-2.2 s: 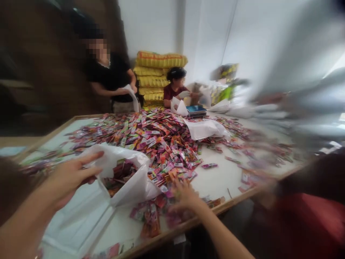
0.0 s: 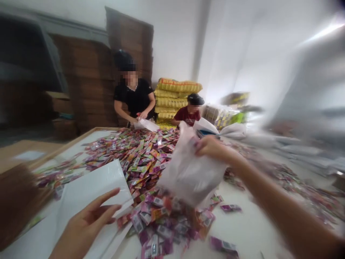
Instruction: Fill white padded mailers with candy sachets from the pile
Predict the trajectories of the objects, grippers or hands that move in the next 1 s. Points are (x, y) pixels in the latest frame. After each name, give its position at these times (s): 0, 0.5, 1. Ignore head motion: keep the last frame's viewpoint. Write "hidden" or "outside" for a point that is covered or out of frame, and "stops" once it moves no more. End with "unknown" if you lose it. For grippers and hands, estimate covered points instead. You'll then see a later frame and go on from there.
white padded mailer: (190, 169) (210, 160) (222, 154)

